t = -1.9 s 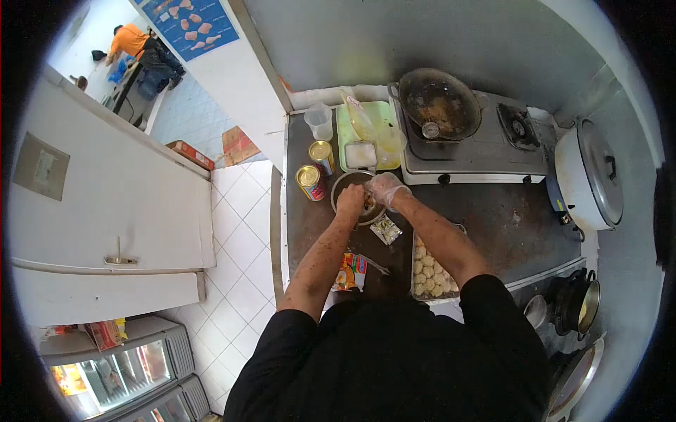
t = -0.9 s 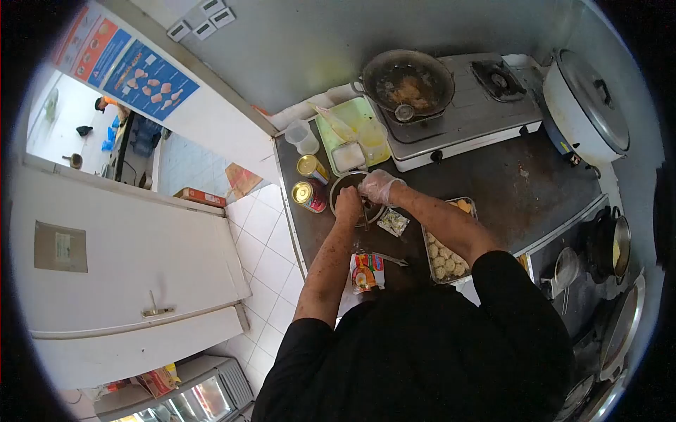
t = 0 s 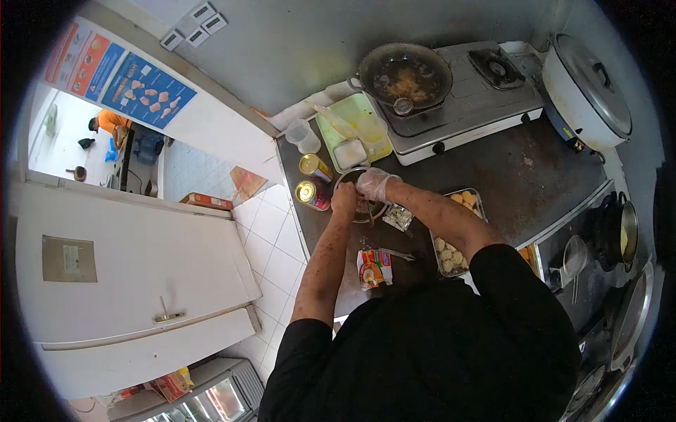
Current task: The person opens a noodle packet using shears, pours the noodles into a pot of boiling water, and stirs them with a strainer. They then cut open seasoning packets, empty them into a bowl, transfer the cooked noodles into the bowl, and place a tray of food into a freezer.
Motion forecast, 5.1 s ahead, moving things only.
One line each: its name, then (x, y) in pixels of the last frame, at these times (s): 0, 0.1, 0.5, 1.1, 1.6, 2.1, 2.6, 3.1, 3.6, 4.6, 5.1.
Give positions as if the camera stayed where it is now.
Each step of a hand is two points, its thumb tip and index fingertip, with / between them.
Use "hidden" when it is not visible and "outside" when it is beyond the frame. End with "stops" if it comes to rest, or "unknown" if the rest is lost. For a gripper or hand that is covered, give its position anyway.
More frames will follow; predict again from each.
red and white noodle packet: (375, 268) (375, 268) (375, 268) (375, 268) (375, 268) (375, 268) (374, 267) (350, 278) (346, 274) (351, 276) (386, 287)
orange sauce sachet: (359, 194) (360, 195) (364, 194) (362, 194) (366, 193) (365, 180) (392, 215) (391, 215) (386, 252) (400, 273) (397, 289)
silver seasoning sachet: (398, 217) (398, 217) (398, 217) (398, 217) (398, 217) (398, 217) (398, 217) (397, 223) (387, 262) (393, 278) hidden
left hand: (358, 197)/(352, 191) (358, 197)/(352, 191) (357, 188)/(355, 189) (357, 193)/(354, 189) (361, 195)/(353, 194) (343, 251)/(332, 245) (369, 279)/(352, 268) (354, 288)/(336, 277) (351, 287)/(347, 280) (364, 288)/(358, 281) (375, 293)/(373, 290)
right hand: (365, 193)/(366, 192) (365, 194)/(366, 192) (366, 185)/(369, 183) (367, 191)/(368, 188) (370, 189)/(370, 186) (383, 184)/(387, 183) (405, 223)/(411, 220) (396, 221)/(404, 214) (385, 264)/(389, 265) (393, 288)/(394, 282) (398, 304)/(400, 296)

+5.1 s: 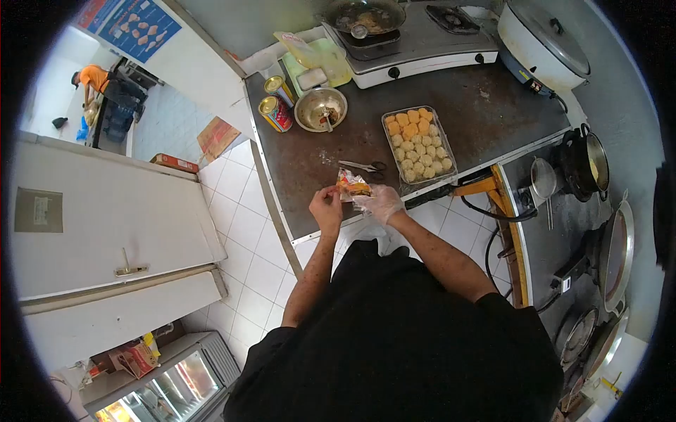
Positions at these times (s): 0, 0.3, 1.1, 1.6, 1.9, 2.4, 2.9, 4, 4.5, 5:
red and white noodle packet: (346, 191) (347, 185) (332, 178) (347, 184) (356, 171) (363, 170) (333, 172) (340, 181) stops
clear plastic wrap: hidden hidden hidden hidden hidden (422, 137) (422, 137) (423, 122) (417, 128) (416, 127)
orange food ball: hidden hidden hidden hidden hidden hidden (428, 110) (433, 111) (422, 80) (383, 17)
left hand: (335, 191)/(333, 188) (353, 193)/(349, 190) (344, 186)/(341, 185) (340, 170)/(346, 170) (360, 160)/(358, 147) (373, 170)/(364, 151) (362, 177)/(336, 160) (423, 130)/(417, 134) (415, 134)/(410, 138) (414, 135)/(410, 139)
right hand: (359, 202)/(362, 196) (369, 199)/(373, 196) (346, 183)/(346, 181) (352, 182)/(355, 178) (360, 167)/(365, 159) (366, 165)/(365, 155) (440, 123)/(442, 122) (431, 127)/(427, 118) (428, 73)/(425, 74) (399, 3)/(404, 7)

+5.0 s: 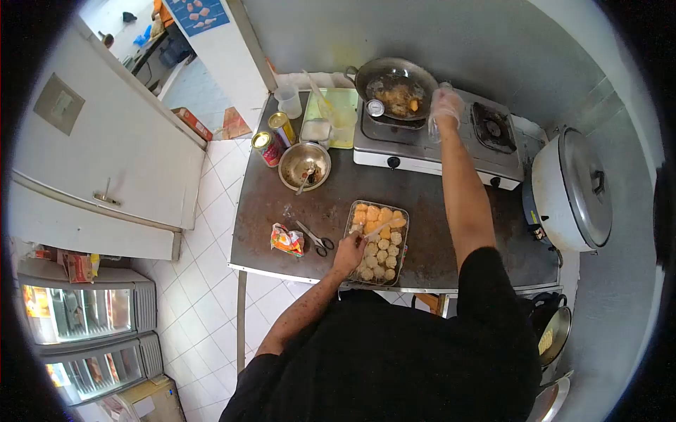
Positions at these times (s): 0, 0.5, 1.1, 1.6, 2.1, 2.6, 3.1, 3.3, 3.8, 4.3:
red and white noodle packet: (287, 239) (287, 239) (287, 239) (287, 239) (287, 239) (287, 239) (287, 239) (291, 241) (321, 259) (329, 405)
clear plastic wrap: (376, 230) (376, 231) (375, 231) (375, 231) (376, 235) (382, 239) (382, 244) (382, 244) (382, 244) hidden
orange food ball: (397, 223) (397, 224) (397, 218) (418, 111) (410, 107) (410, 107) hidden hidden hidden hidden
orange food ball: (384, 232) (384, 232) (384, 232) (384, 232) (384, 231) (420, 188) (419, 103) (420, 103) (420, 103) hidden
left hand: (366, 239)/(361, 240) (369, 236)/(364, 238) (364, 234)/(360, 236) (363, 236)/(359, 239) (370, 239)/(367, 240) (377, 252)/(374, 250) (332, 257)/(332, 244) (290, 257)/(284, 231) (308, 270)/(314, 263) outside
right hand: (433, 94)/(439, 99) (387, 234)/(395, 233) (392, 220)/(400, 215) (425, 108)/(422, 104) (376, 234)/(380, 231) (419, 190)/(425, 190) (426, 95)/(433, 95) (410, 162)/(416, 160) (327, 295)/(339, 281) outside

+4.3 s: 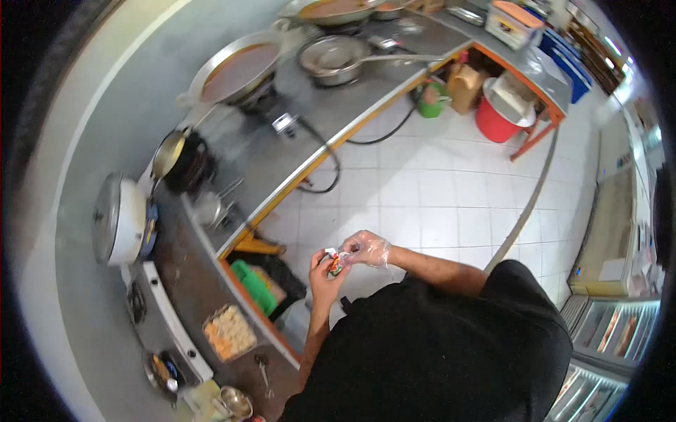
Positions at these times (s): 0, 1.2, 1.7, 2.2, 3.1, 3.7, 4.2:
red and white noodle packet: (334, 263) (479, 91) hidden hidden hidden hidden hidden
small wire mesh strainer: (209, 208) (209, 208) (209, 208) (209, 208) (209, 208) (209, 208) (158, 161)
left hand: (348, 269)/(339, 260) (464, 87)/(461, 89) (476, 153)/(472, 154) (485, 163)/(485, 172) (426, 236)/(425, 239) (286, 253)/(286, 254) (234, 228)/(239, 228)
right hand: (347, 265)/(350, 261) (481, 85)/(484, 84) (447, 81)/(445, 83) (471, 119)/(466, 115) (389, 143)/(392, 142) (229, 185)/(216, 179) (175, 158)/(181, 155)

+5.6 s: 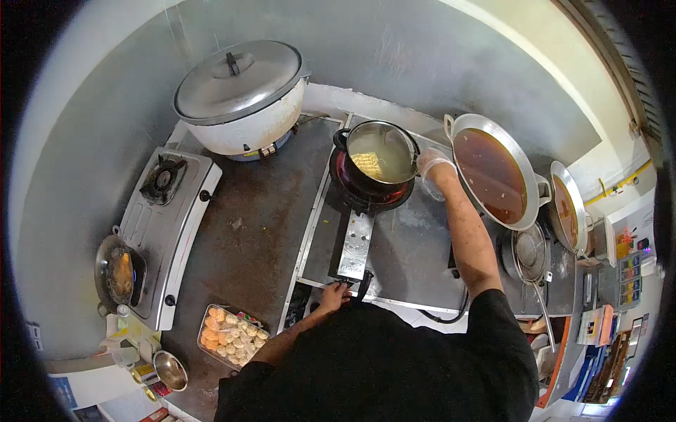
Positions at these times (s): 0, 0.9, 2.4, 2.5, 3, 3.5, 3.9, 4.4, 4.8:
metal tray of food balls: (233, 337) (233, 337) (234, 340) (234, 341) (263, 408) outside outside hidden hidden
clear plastic wrap: hidden hidden (235, 333) (236, 335) (262, 403) outside outside outside hidden
small wire mesh strainer: (389, 151) (380, 147) (339, 258) (339, 258) hidden hidden hidden hidden hidden
left hand: (344, 283)/(347, 287) (342, 296)/(340, 297) (241, 366)/(244, 368) (240, 367)/(242, 369) outside outside outside outside outside
right hand: (422, 165)/(422, 164) (414, 173)/(413, 172) (380, 283)/(385, 267) (378, 290)/(380, 277) (309, 380)/(302, 370) outside outside outside unknown

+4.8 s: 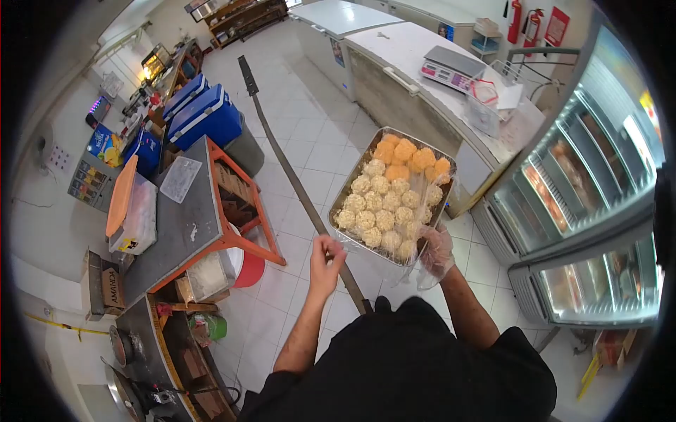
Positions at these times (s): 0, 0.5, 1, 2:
metal tray of food balls: (393, 195) (351, 90) (303, 54) (311, 17)
clear plastic wrap: (412, 222) (369, 92) (315, 50) (313, 16)
left hand: (345, 252)/(339, 254) (317, 135)/(316, 132) (286, 63)/(292, 66) (299, 20)/(302, 23)
right hand: (420, 229)/(420, 210) (377, 96)/(370, 92) (321, 47)/(317, 49) (323, 12)/(325, 15)

